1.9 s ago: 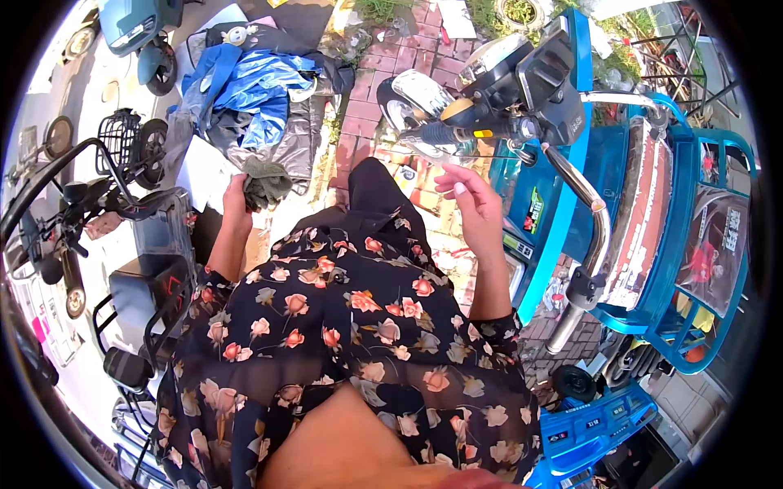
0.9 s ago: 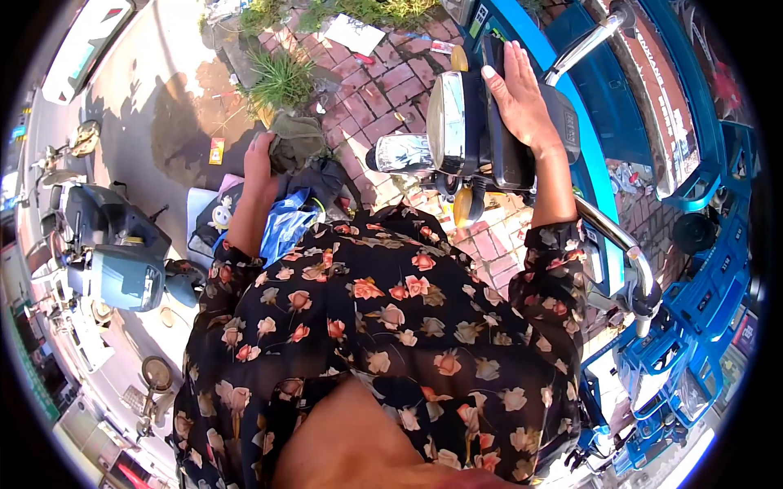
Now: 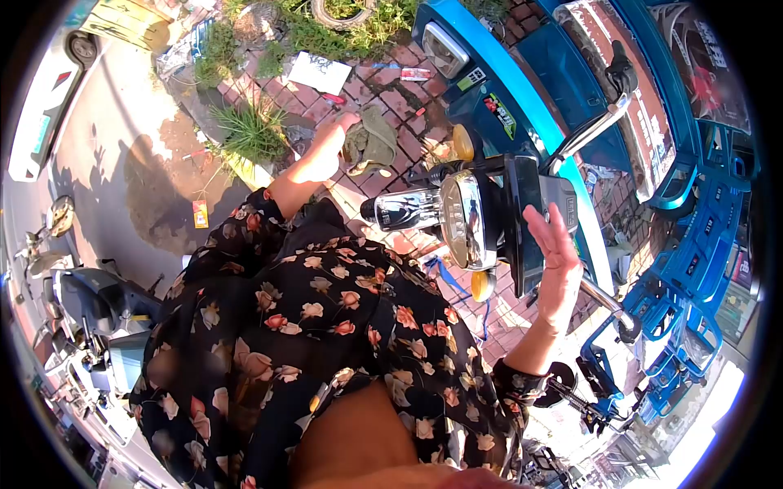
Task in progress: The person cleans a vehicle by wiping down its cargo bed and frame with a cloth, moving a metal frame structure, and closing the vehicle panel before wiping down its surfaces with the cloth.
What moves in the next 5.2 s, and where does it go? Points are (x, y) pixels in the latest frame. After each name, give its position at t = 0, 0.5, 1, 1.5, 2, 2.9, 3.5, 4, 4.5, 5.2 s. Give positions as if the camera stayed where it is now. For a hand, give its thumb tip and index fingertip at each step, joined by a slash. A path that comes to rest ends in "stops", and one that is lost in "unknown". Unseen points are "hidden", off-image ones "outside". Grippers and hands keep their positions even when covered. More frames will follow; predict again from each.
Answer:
olive green cloth: (371, 141) (245, 129) (255, 129) (317, 18) outside outside outside outside hidden hidden
left hand: (355, 113)/(361, 117) (226, 116)/(235, 115) (237, 113)/(246, 114) (301, 5)/(310, 9) outside outside outside outside unknown
right hand: (581, 265)/(548, 210) (527, 82)/(542, 88) (473, 26)/(498, 26) outside/(458, 1) outside outside unknown

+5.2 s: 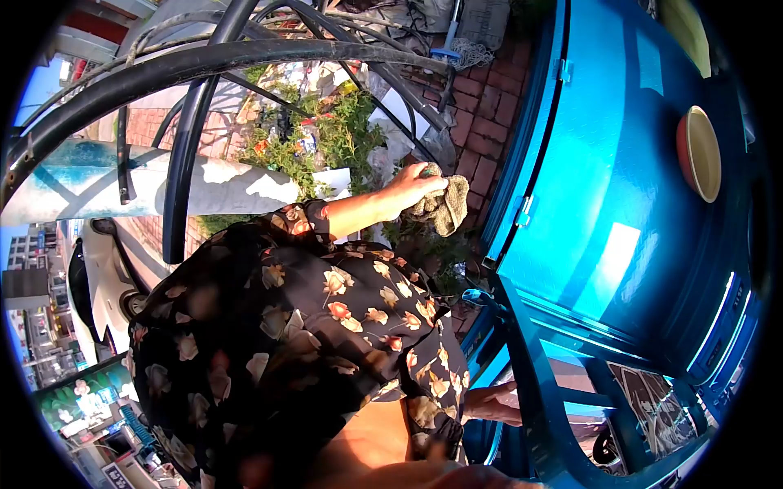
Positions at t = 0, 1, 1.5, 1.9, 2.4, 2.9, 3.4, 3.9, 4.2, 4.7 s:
olive green cloth: (442, 203) (421, 222) (473, 136) (458, 137) (437, 137) (439, 141) (455, 157) (454, 121) (458, 120) (509, 126)
large curved metal canopy frame: (214, 73) (214, 73) (239, 74) (292, 55) (296, 57) (297, 48) (291, 50) (281, 35) stops
left hand: (446, 185)/(440, 176) (425, 186)/(414, 170) (257, 35)/(285, 28) (247, 16)/(266, 16) outside (247, 5)/(247, 20) (225, 53)/(255, 40) (230, 86)/(275, 59) (377, 110)/(383, 114) (413, 96)/(421, 103)
right hand: (523, 384)/(541, 407) (451, 200)/(433, 166) (474, 109)/(465, 111) (438, 120)/(452, 94) (418, 120)/(423, 111) (426, 127)/(426, 121) (446, 131)/(436, 118) (446, 90)/(437, 81) (443, 86)/(433, 85) (488, 114)/(480, 119)

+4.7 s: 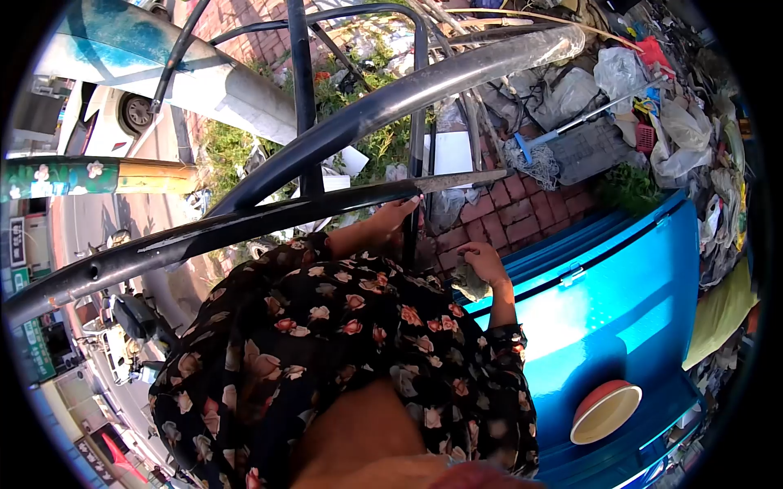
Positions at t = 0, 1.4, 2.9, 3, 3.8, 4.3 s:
olive green cloth: (470, 276) hidden (330, 110) (322, 123) (338, 172) (349, 182)
smaller black bent tube frame: (420, 31) (368, 15) (312, 26) (304, 32) (363, 68) (401, 84)
left hand: (419, 197)/(422, 206) (356, 175)/(357, 180) (310, 207)/(303, 201) (302, 226)/(295, 220) (258, 253)/(250, 249) (237, 283)/(225, 268)
right hand: (465, 255)/(458, 250) (399, 77)/(399, 70) (293, 78)/(294, 75) (282, 91)/(287, 90) (308, 135)/(307, 137) (318, 167)/(308, 163)

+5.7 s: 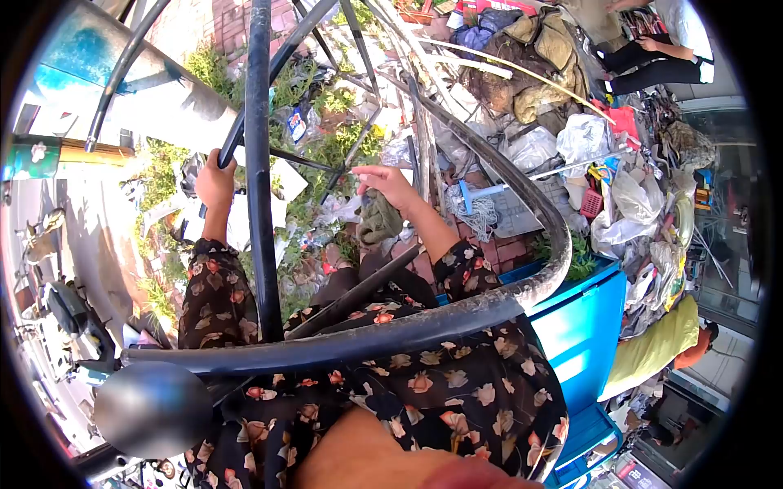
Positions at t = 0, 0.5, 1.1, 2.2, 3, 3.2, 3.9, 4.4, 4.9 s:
olive green cloth: (378, 216) (439, 252) (433, 210) (419, 215) (396, 177) (387, 164) (381, 159) (438, 211) (459, 223)
large curved metal canopy frame: (266, 281) (266, 281) (266, 281) (244, 290) (221, 274) (211, 229) (222, 141) (318, 72) (318, 72)
smaller black bent tube frame: (294, 49) (270, 51) (281, 94) (291, 73) stops
left hand: (233, 160)/(223, 157) (228, 148)/(216, 149) (235, 196)/(220, 180) (224, 53)/(251, 78) outside/(221, 5) outside outside (128, 20)/outside (427, 192)/(434, 176)
right hand: (363, 179)/(353, 173) (441, 218)/(435, 213) (431, 182)/(433, 178) (403, 185)/(405, 192) (390, 140)/(395, 147) (378, 135)/(383, 142) (380, 122)/(388, 129) (472, 190)/(459, 186) (483, 217)/(476, 206)

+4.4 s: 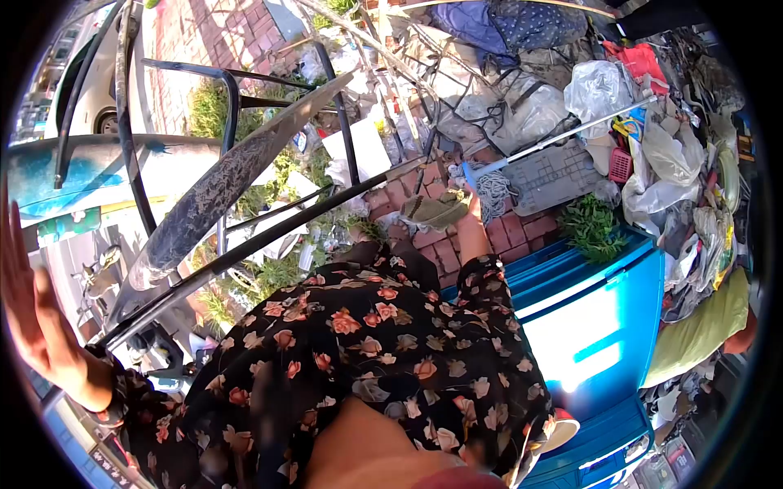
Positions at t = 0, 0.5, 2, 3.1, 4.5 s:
olive green cloth: (433, 211) (451, 226) (575, 349) (653, 273) (644, 346)
left hand: (44, 296)/(19, 232) (375, 224)/(388, 198) (548, 354)/(567, 346) (647, 278)/(659, 276) (647, 344)/(659, 351)
right hand: (467, 183)/(451, 180) (479, 215)/(468, 204) (501, 385)/(503, 383) (529, 371)/(521, 385) (532, 374)/(520, 387)

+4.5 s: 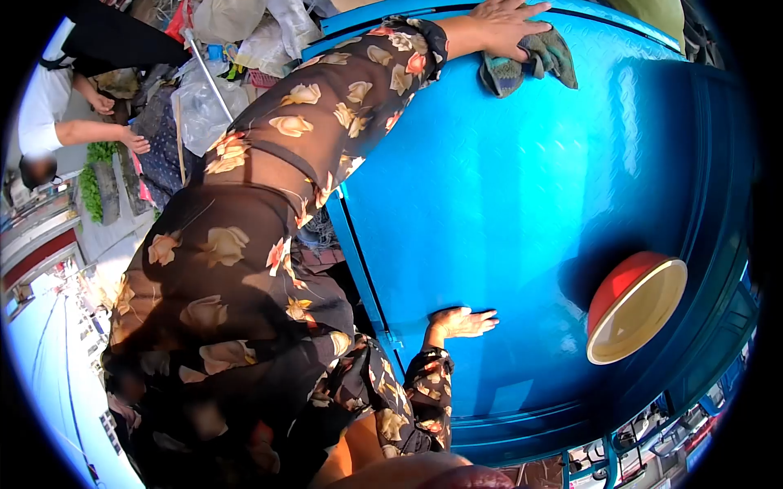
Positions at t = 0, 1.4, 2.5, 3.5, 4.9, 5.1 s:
olive green cloth: (529, 59) (336, 71) (323, 105) (331, 65) (264, 160) (297, 83)
left hand: (528, 48)/(551, 17) (330, 69)/(330, 39) (325, 107)/(317, 84) (335, 72)/(322, 59) (263, 160)/(256, 143) (306, 97)/(290, 72)

